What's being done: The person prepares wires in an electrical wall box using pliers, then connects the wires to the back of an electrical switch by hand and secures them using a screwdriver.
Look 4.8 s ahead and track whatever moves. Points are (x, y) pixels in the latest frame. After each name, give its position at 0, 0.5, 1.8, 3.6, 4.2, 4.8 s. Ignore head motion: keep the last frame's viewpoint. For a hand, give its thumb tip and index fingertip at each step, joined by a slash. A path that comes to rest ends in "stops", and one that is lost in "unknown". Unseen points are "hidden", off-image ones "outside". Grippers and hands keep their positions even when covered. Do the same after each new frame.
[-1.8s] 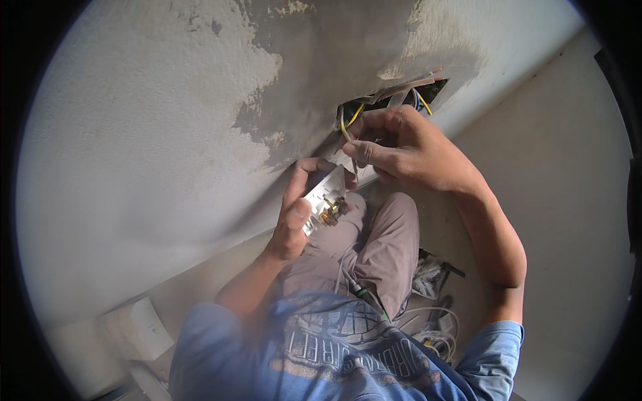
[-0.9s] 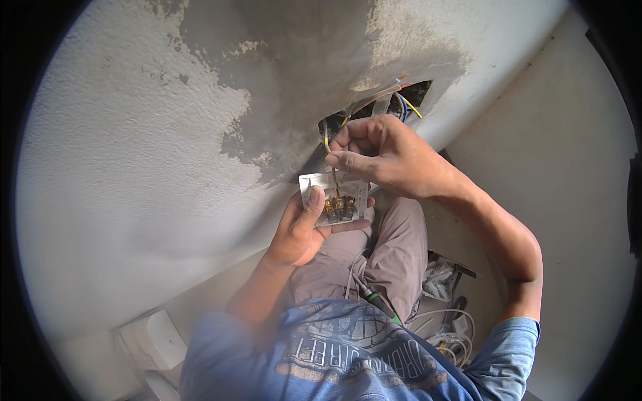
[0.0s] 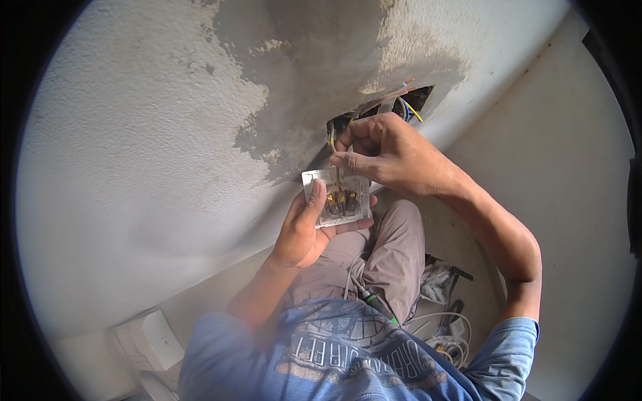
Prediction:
white square electrical switch: (338, 196) (336, 195) (323, 189) (337, 187) stops
left hand: (316, 178)/(351, 173) (313, 172)/(350, 170) (302, 164)/(333, 165) (319, 166)/(344, 163) (318, 165)/(344, 158) (312, 166)/(343, 158)
right hand: (338, 160)/(344, 164) (342, 160)/(349, 159) (350, 128)/(350, 125) (341, 153)/(354, 169) (343, 149)/(358, 165) (333, 154)/(348, 166)

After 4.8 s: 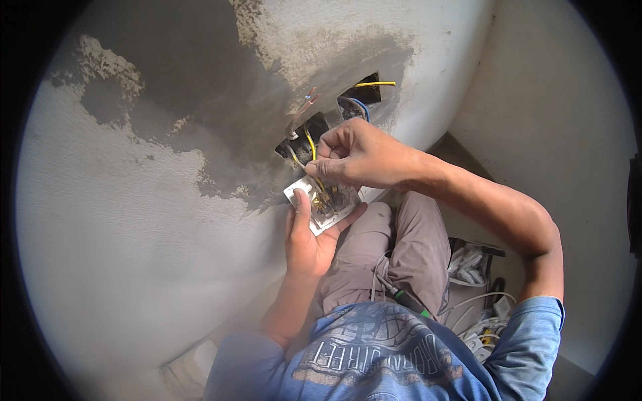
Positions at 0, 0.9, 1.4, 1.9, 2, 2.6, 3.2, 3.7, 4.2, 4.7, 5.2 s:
white square electrical switch: (323, 200) (338, 197) (344, 192) (350, 186) (349, 187) (350, 183) (352, 185) (353, 183) stops
green and black screwdriver: (399, 295) (399, 295) (399, 295) (399, 295) (400, 296) (536, 224) (465, 231) (397, 263) (376, 255) (364, 259) (363, 257)
pale yellow wire: (298, 161) (308, 155) (305, 148) (314, 150) stops
bright yellow wire: (314, 152) (328, 151) (329, 144) (330, 139) (329, 141) (330, 140) (329, 138) (330, 139) (331, 141) (333, 142) (333, 146)
left hand: (294, 190)/(324, 171) (310, 168)/(325, 154) (315, 156)/(329, 151) (330, 153)/(336, 147) (329, 154)/(335, 149) (335, 149)/(341, 148) (331, 150)/(342, 147) (330, 153)/(343, 147) (329, 158)/(334, 154) (329, 160)/(335, 157) (335, 165)/(338, 158)
right hand: (309, 172)/(328, 178) (330, 165)/(376, 150) (335, 167)/(371, 155) (405, 306)/(407, 286) (406, 310)/(409, 291) (569, 284)/(606, 232) (519, 257)/(593, 188) (387, 201)/(381, 204) (377, 195)/(373, 201) (380, 196)/(375, 205) (381, 194)/(376, 206)

